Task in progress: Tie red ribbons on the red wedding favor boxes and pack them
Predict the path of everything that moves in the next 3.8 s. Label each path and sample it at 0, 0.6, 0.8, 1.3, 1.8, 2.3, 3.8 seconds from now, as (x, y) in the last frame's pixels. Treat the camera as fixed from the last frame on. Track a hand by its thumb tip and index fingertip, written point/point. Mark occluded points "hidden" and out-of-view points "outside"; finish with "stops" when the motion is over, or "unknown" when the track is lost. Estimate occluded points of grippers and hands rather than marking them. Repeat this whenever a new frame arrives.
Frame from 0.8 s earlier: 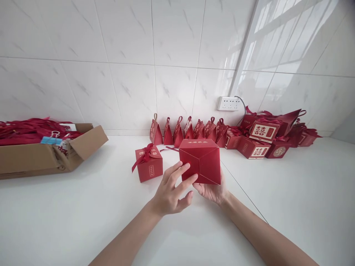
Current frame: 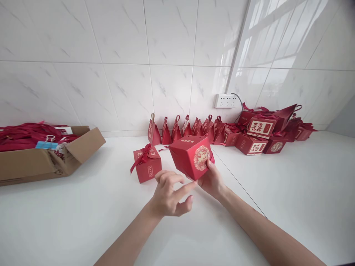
red favor box with ribbon bow and round gold emblem: (192, 156) (186, 163) (186, 164) (184, 166) (184, 167) (182, 168) hidden
left hand: (187, 189)/(192, 179) (176, 170)/(171, 165) (171, 164)/(170, 168) (191, 182)/(187, 185) (192, 184)/(189, 187) (168, 161)/(166, 169) (321, 248)/(338, 258)
right hand: (204, 160)/(193, 158) (189, 177)/(201, 150) (189, 177)/(200, 149) (186, 181)/(197, 151) stops

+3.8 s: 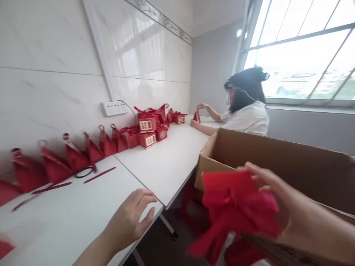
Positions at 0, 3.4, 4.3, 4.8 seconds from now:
red ribbon-tied favor box with double-happiness label: (4, 248) (4, 248) (45, 236) (77, 215)
left hand: (151, 206)/(157, 204) outside outside (8, 236)/(19, 239)
right hand: (254, 224)/(245, 166) (161, 237)/(151, 225) (38, 256)/(66, 195) (62, 236)/(61, 207)

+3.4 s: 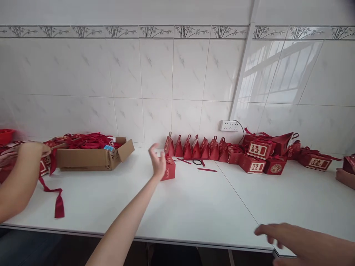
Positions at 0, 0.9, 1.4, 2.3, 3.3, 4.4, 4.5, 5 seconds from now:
red ribbon-tied favor box with double-happiness label: (169, 168) (180, 176) (193, 177) (195, 171) (194, 174) (194, 175) (195, 174) (198, 172)
left hand: (162, 153)/(158, 146) (169, 163)/(172, 166) (184, 166)/(181, 170) (188, 193)/(184, 196) (189, 169)/(185, 173) (156, 151)/(154, 155) (163, 144)/(160, 148) (204, 119)/(198, 122)
right hand: (273, 258)/(257, 236) (188, 183)/(196, 164) (195, 183)/(194, 168) (197, 176)/(204, 158) (204, 164)/(204, 173) (235, 150)/(238, 158) (227, 141)/(231, 148) (198, 125)/(200, 128)

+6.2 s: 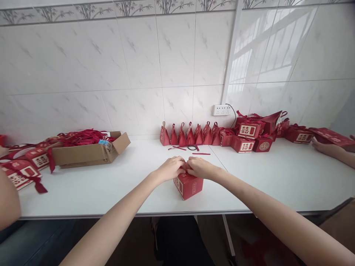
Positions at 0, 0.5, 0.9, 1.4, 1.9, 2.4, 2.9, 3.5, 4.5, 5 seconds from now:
left hand: (183, 170)/(186, 173) (187, 173)/(188, 176) (187, 172)/(186, 175) (187, 168)/(188, 170) (186, 170)/(185, 171) (190, 171)/(188, 171) (184, 137)/(181, 135) (185, 121)/(186, 125) (192, 125)/(194, 127) (188, 123)/(189, 127)
right hand: (188, 169)/(190, 173) (193, 173)/(194, 175) (193, 173)/(193, 173) (193, 171)/(192, 171) (196, 176)/(195, 176) (202, 126)/(207, 133) (193, 124)/(195, 131) (192, 128)/(192, 132) (189, 128)/(194, 129) (191, 142)/(187, 143)

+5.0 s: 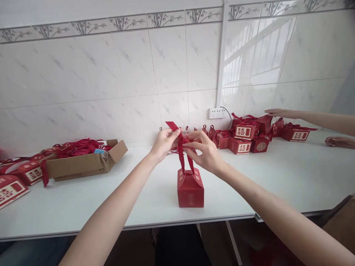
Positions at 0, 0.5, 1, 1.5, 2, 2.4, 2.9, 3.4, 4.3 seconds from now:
left hand: (183, 129)/(184, 132) (188, 134)/(190, 139) (170, 151)/(171, 153) (165, 177)/(166, 175) (177, 175)/(178, 187) (176, 182)/(170, 188) (172, 185)/(165, 189) (178, 185)/(176, 188) (189, 174)/(180, 178)
right hand: (185, 148)/(182, 149) (189, 146)/(189, 144) (217, 149)/(212, 147) (222, 174)/(222, 178) (202, 175)/(207, 184) (200, 180)/(206, 186) (208, 182)/(217, 186) (201, 174)/(205, 181) (189, 174)/(187, 174)

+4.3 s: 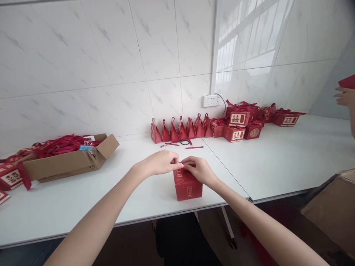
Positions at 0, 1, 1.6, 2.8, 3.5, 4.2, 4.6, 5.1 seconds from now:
left hand: (183, 166)/(174, 171) (187, 166)/(186, 171) (185, 162)/(187, 169) (176, 176)/(178, 176) (182, 177)/(182, 175) (183, 177)/(191, 170) stops
right hand: (184, 166)/(182, 165) (187, 164)/(185, 165) (189, 163)/(188, 165) (204, 174)/(200, 176) (198, 168)/(201, 170) (195, 171)/(201, 176) (194, 172)/(196, 170) (194, 173)/(208, 183)

